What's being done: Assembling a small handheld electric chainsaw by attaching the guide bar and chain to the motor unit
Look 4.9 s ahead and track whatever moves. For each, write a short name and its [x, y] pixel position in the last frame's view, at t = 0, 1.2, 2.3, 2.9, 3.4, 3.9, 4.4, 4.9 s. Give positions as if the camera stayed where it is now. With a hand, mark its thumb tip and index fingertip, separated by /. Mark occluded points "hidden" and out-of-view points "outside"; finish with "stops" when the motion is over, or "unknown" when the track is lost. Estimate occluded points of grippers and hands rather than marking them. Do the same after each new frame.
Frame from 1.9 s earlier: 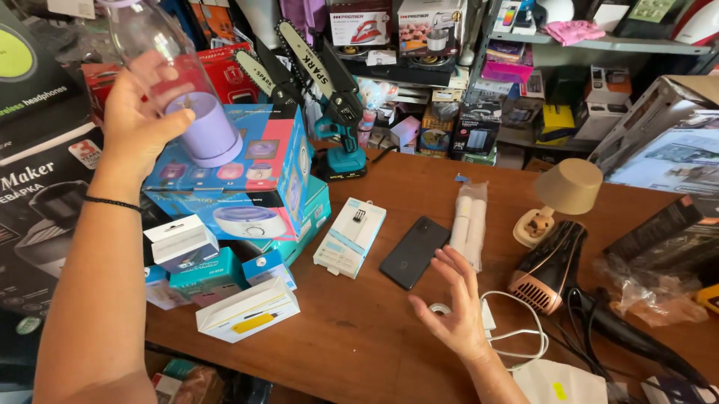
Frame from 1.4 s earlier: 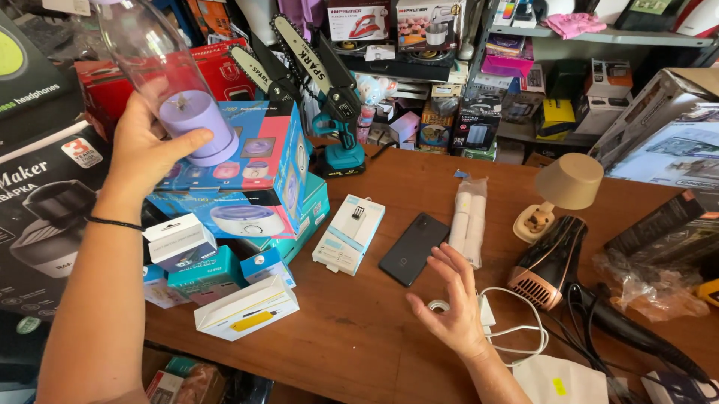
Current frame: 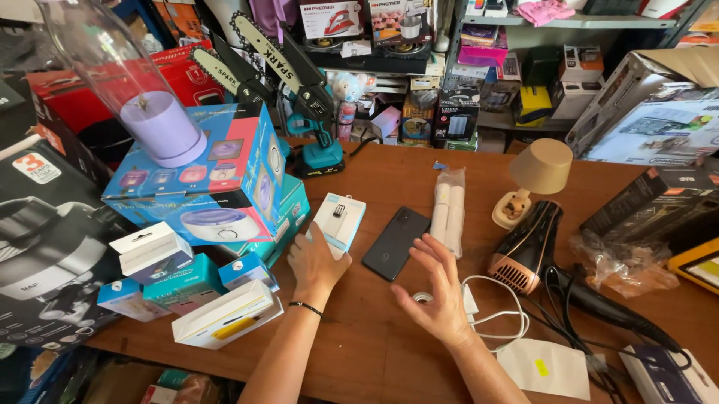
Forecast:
white and light blue power bank box: [336, 224] [370, 266] [11, 132] [6, 121] [60, 140] [132, 165] stops
dark smartphone: [395, 242] [395, 242] [395, 242] [395, 242] [395, 242] [395, 242] [406, 230] [338, 207]
left hand: [346, 258]/[314, 228] [349, 291]/[329, 254] [19, 145]/outside [7, 134]/outside [50, 160]/[47, 198] [181, 253]/[102, 213] [407, 253]/[408, 229] [354, 221]/[343, 207]
right hand: [396, 286]/[413, 253] [386, 286]/[383, 275] [369, 305]/[378, 258] [370, 303]/[379, 257] [368, 302]/[372, 271] [390, 285]/[394, 260] [449, 256]/[477, 231] [443, 254]/[463, 231]

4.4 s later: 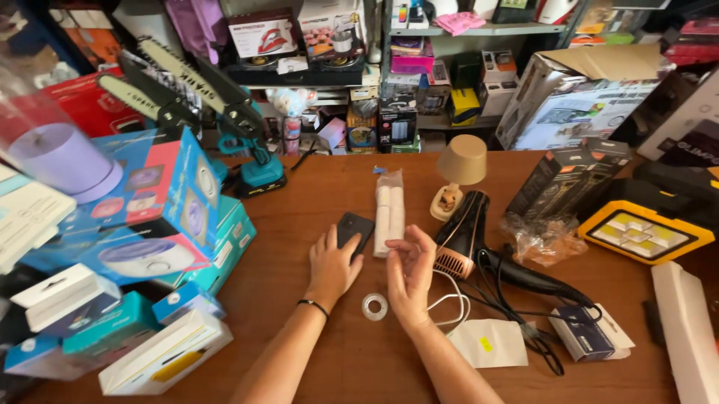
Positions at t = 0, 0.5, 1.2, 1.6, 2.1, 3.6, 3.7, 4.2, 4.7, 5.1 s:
dark smartphone: [353, 236] [282, 223] [285, 229] stops
white rolls in clear plastic bag: [389, 213] [389, 213] [372, 199] [275, 213] [270, 224] stops
teal and black mini chainsaw: [234, 121] [234, 121] [234, 121] [234, 121] [239, 118] [315, 162] [313, 189] [294, 279] [302, 277] [316, 272]
small clear tape roll: [374, 306] [374, 306] [374, 306] [374, 306] [374, 306] [374, 306] [374, 306] [390, 295] [406, 284] [426, 294]
left hand: [359, 258]/[358, 235] [306, 234]/[293, 222] [378, 226]/[381, 203] [288, 239]/[284, 209] [287, 161]/[230, 161] [353, 202]/[330, 207] [350, 227]/[323, 227] [336, 311]/[314, 294] [327, 319]/[310, 314] [334, 315]/[312, 313]
right hand: [394, 254]/[415, 227] [387, 253]/[401, 228] [383, 256]/[399, 230] [379, 256]/[394, 231] [382, 257]/[395, 232] [380, 262]/[392, 237] [381, 265]/[394, 240] [359, 326]/[355, 309] [389, 306]/[390, 288] [371, 321]/[371, 298]

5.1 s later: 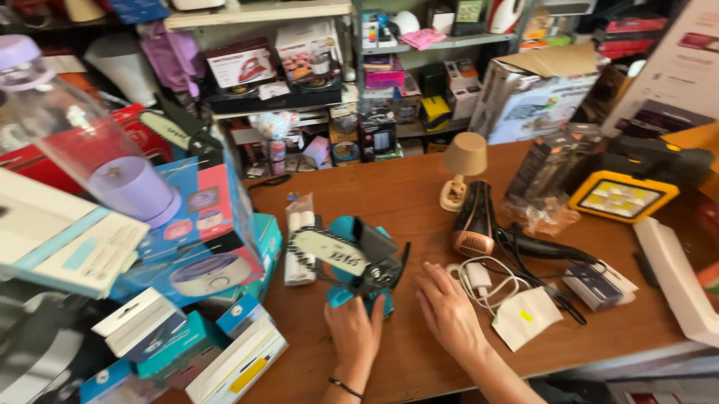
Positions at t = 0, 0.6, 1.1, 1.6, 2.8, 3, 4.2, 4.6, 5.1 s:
teal and black mini chainsaw: [359, 264] [364, 263] [366, 264] [368, 265] [364, 265] [363, 265] [383, 265] [371, 271] [371, 271]
long white cardboard box: [679, 281] [679, 281] [679, 281] [679, 281] [703, 270] [657, 268] [630, 261] stops
small metal wrench: hidden hidden hidden hidden hidden hidden hidden [522, 334] [441, 335]
left hand: [384, 297]/[362, 300] [354, 295]/[332, 257] [368, 278]/[371, 256] [371, 282]/[367, 262] [364, 285]/[350, 273] [363, 286]/[349, 275] [397, 286]/[379, 265] [410, 343]/[395, 325] [424, 342]/[429, 348]
right hand: [422, 294]/[418, 274] [383, 273]/[392, 271] [383, 275]/[392, 271] [389, 280]/[391, 271] [678, 320]/[715, 297] [651, 324]/[674, 299] [675, 293]/[670, 282] [554, 318]/[561, 294] [445, 343]/[445, 309]

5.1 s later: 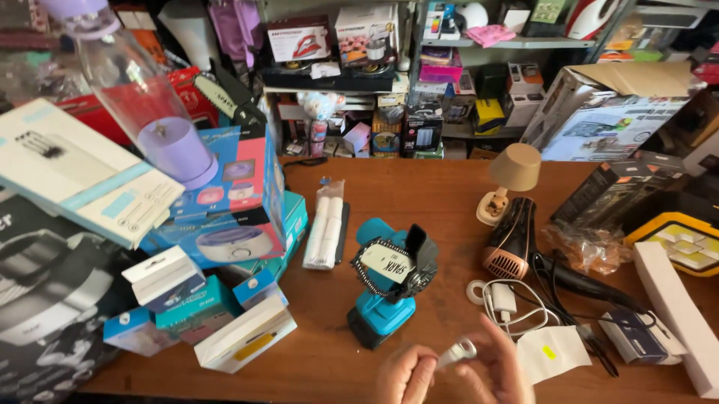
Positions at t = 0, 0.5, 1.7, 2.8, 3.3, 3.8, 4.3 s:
small metal wrench: [454, 355] [490, 347] [433, 289] [424, 285] [442, 276] [440, 291] [437, 303]
left hand: [433, 358]/[437, 364] [448, 386]/[434, 371] [400, 283]/[410, 256] [399, 278]/[402, 252] [400, 280]/[399, 255] [398, 279]/[388, 243] [395, 289]/[411, 256]
right hand: [456, 365]/[463, 328] [480, 357]/[456, 344] [442, 292]/[444, 284] [432, 289]/[435, 281] [447, 264]/[456, 280] [459, 320]/[432, 307] [452, 320]/[452, 319]

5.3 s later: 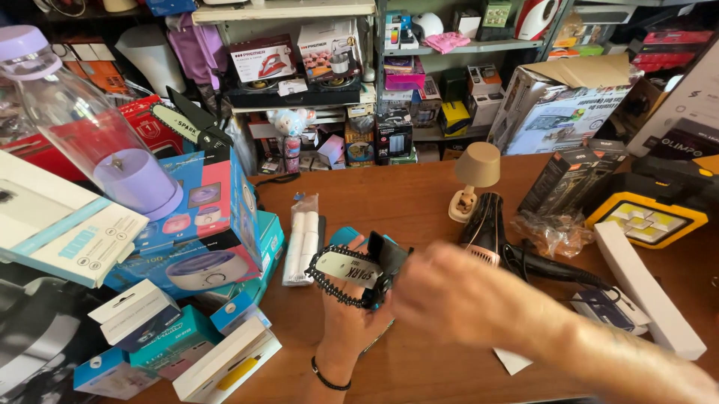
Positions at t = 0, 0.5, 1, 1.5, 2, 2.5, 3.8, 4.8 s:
small metal wrench: [415, 287] [415, 282] [408, 290] [405, 285] [410, 288] [427, 308] [407, 296] [407, 296]
left hand: [392, 284]/[384, 259] [399, 282]/[385, 260] [398, 287]/[388, 268] [394, 283]/[386, 264] [413, 295]/[384, 258] [390, 301]/[380, 251] [373, 287]/[379, 255] [383, 297]/[369, 256]
right hand: [414, 298]/[412, 293] [432, 287]/[432, 288] [416, 297]/[416, 294] [417, 287]/[418, 287] [434, 287]/[424, 279] [449, 331]/[439, 311] [389, 288]/[391, 276] [391, 292]/[392, 280]

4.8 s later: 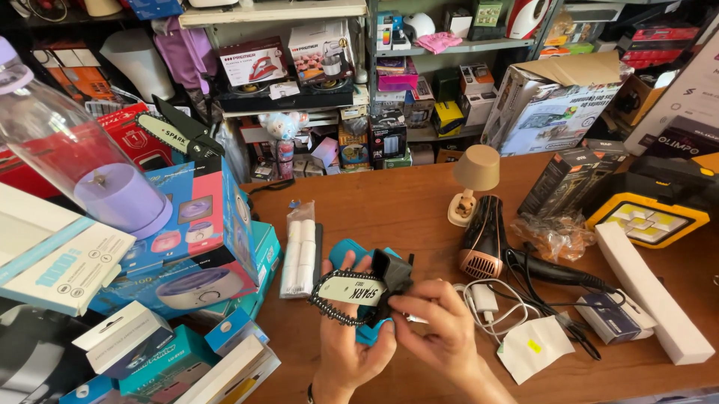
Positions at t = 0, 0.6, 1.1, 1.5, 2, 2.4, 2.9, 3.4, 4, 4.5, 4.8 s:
right hand: [397, 312]/[398, 300] [393, 300]/[398, 295] [392, 301]/[401, 294] [395, 301]/[395, 298] [390, 302]/[400, 295] [395, 305]/[393, 300] [391, 308]/[400, 304] [394, 307]/[414, 299] [391, 303]/[397, 300] [391, 314]/[390, 302] [390, 306]/[403, 305]

